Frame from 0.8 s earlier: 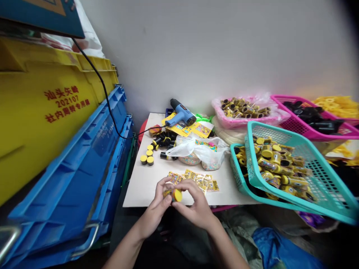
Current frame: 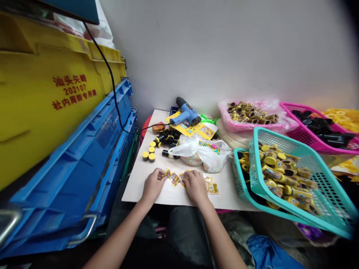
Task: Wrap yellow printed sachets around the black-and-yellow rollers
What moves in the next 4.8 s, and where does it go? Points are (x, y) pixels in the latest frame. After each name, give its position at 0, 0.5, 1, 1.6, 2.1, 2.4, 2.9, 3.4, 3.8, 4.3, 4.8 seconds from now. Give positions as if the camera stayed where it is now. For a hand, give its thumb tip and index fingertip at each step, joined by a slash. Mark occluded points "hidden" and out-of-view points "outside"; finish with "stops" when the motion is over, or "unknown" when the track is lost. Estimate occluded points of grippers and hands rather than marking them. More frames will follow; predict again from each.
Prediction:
yellow printed sachet: (165, 174) (165, 178) (145, 177) (153, 182) (160, 186) (160, 189) (161, 185) (306, 152) hidden hidden hidden
black roller with yellow cap: (152, 158) (152, 158) (150, 156) (162, 180) (167, 185) (167, 188) (167, 185) (301, 150) hidden hidden hidden
yellow printed sachet: hidden hidden hidden hidden (175, 178) (175, 178) (175, 178) (175, 178) (172, 177) (173, 175) (158, 174)
left hand: (165, 178)/(165, 174) (166, 183)/(163, 169) (142, 179)/(144, 176) (150, 179)/(154, 177) (166, 190)/(166, 181) (168, 192)/(166, 185) (169, 187)/(168, 181) (168, 183)/(171, 180) (171, 179)/(170, 179) (171, 177)/(168, 171) (163, 180)/(160, 168)
right hand: (184, 178)/(183, 176) (170, 177)/(169, 173) (149, 159)/(152, 151) (165, 177)/(165, 174) (173, 179)/(163, 177) (172, 182)/(163, 180) (177, 187)/(171, 173) (255, 164)/(291, 153) (188, 178)/(187, 173) (184, 175)/(183, 181) (164, 173)/(163, 178)

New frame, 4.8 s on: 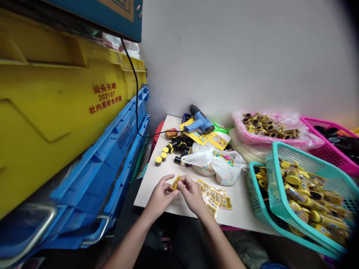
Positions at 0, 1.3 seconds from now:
black roller with yellow cap: (178, 161) (182, 183)
left hand: (178, 189)/(174, 176) (166, 184)/(167, 180)
right hand: (179, 182)/(177, 186) (186, 186)/(184, 179)

